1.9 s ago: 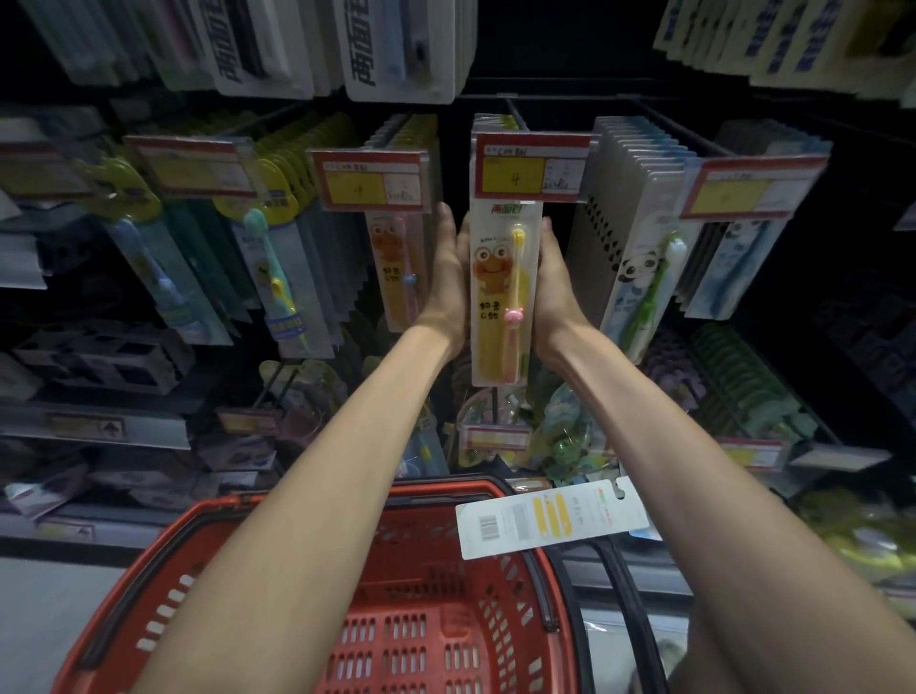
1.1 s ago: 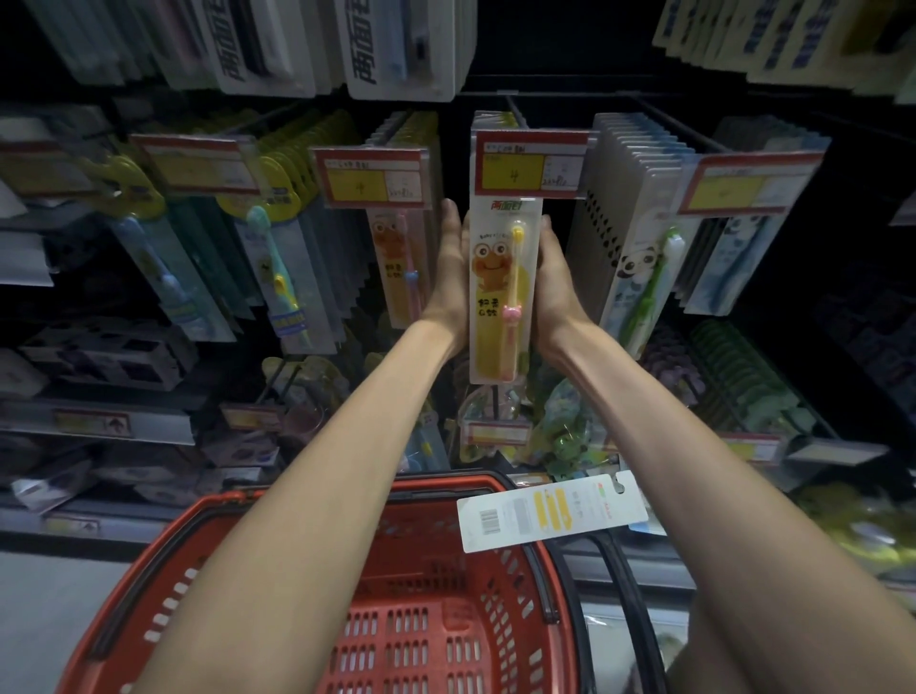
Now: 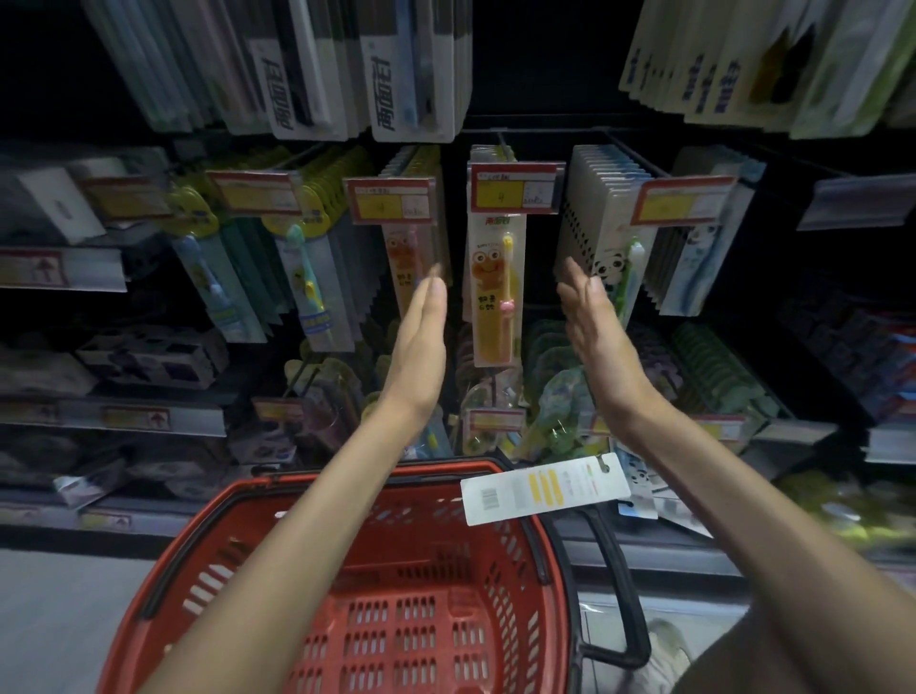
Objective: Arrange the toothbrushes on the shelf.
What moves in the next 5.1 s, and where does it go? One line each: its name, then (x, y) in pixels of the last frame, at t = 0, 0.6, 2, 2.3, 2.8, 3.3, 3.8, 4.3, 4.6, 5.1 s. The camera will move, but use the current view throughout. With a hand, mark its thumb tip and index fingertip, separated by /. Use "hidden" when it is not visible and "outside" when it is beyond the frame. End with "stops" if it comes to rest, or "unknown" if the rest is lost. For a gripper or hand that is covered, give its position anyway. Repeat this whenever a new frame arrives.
yellow cartoon toothbrush pack: (545, 488) (561, 488) (466, 315) (476, 283) (498, 278) (485, 382) (498, 383) (496, 298) (497, 281) (504, 277)
left hand: (436, 279)/(434, 264) (545, 526)/(544, 467) (452, 337)/(460, 339) (461, 308)/(469, 309) (481, 315)/(483, 316) (478, 340)/(476, 334) (450, 307)/(452, 299) (467, 286)/(464, 279) (472, 278)/(468, 268) (481, 293)/(475, 286)
right hand: (593, 281)/(574, 259) (612, 497)/(597, 443) (472, 318)/(481, 299) (483, 290)/(491, 273) (506, 288)/(526, 277) (508, 307)/(528, 285) (488, 383)/(493, 374) (496, 294)/(495, 291) (496, 278)/(497, 272) (503, 289)/(511, 286)

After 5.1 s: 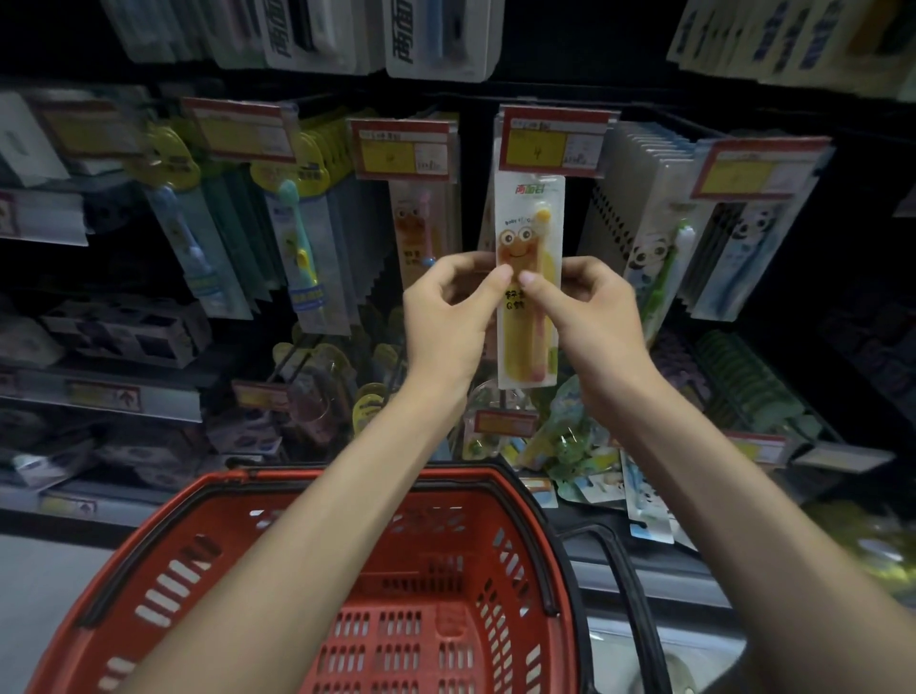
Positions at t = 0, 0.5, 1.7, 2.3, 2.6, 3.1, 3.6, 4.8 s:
yellow cartoon toothbrush pack: (528, 258) (523, 254) (511, 330) (511, 330) (511, 330) (511, 330) (511, 330) hidden
yellow cartoon toothbrush pack: hidden hidden outside (403, 691) (405, 688) (392, 594) (500, 352) (523, 262)
left hand: (501, 273)/(494, 265) (493, 277)/(487, 266) (443, 594)/(455, 588) outside/(417, 649) outside/(418, 653) (424, 594)/(405, 599) (464, 311)/(463, 300) (498, 233)/(498, 227)
right hand: (527, 269)/(537, 267) (517, 285)/(534, 276) (471, 469)/(470, 459) (455, 599)/(447, 587) (466, 625)/(454, 603) (429, 617)/(424, 548) (485, 413)/(522, 371) (516, 271)/(528, 270)

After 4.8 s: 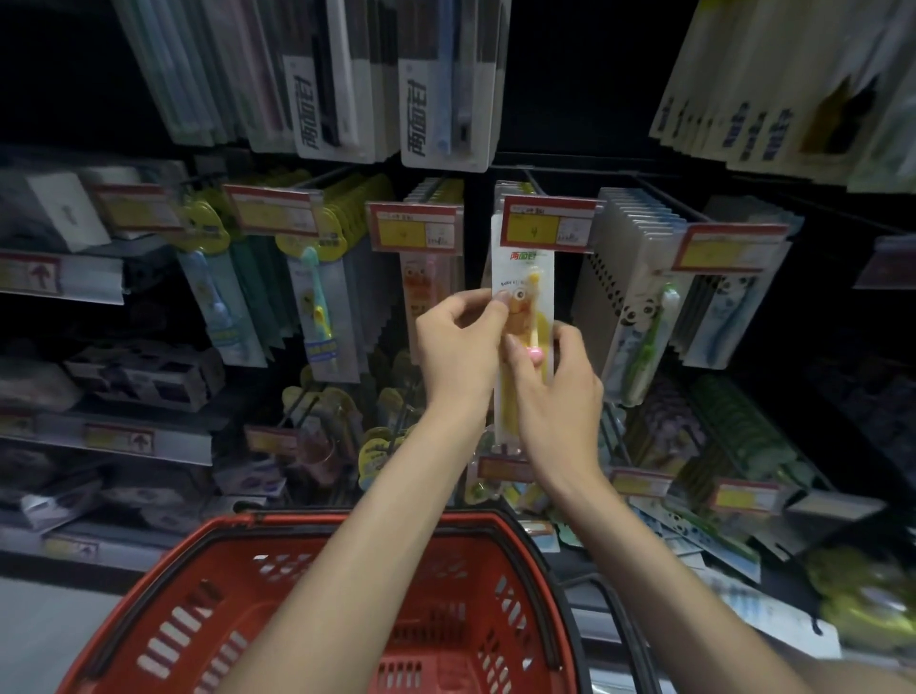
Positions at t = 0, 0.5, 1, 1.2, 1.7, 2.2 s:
yellow cartoon toothbrush pack: (522, 326) (524, 317) (522, 315) (522, 315) (535, 312) (535, 312)
left hand: (500, 297)/(500, 290) (502, 309)/(492, 300) (498, 321)/(489, 310) (497, 328)/(485, 318) (602, 345)/(592, 333) (650, 289)/(595, 255)
right hand: (516, 332)/(527, 330) (510, 354)/(538, 340) (514, 368)/(542, 344) (512, 372)/(543, 347) (626, 348)/(661, 325) (663, 303)/(708, 263)

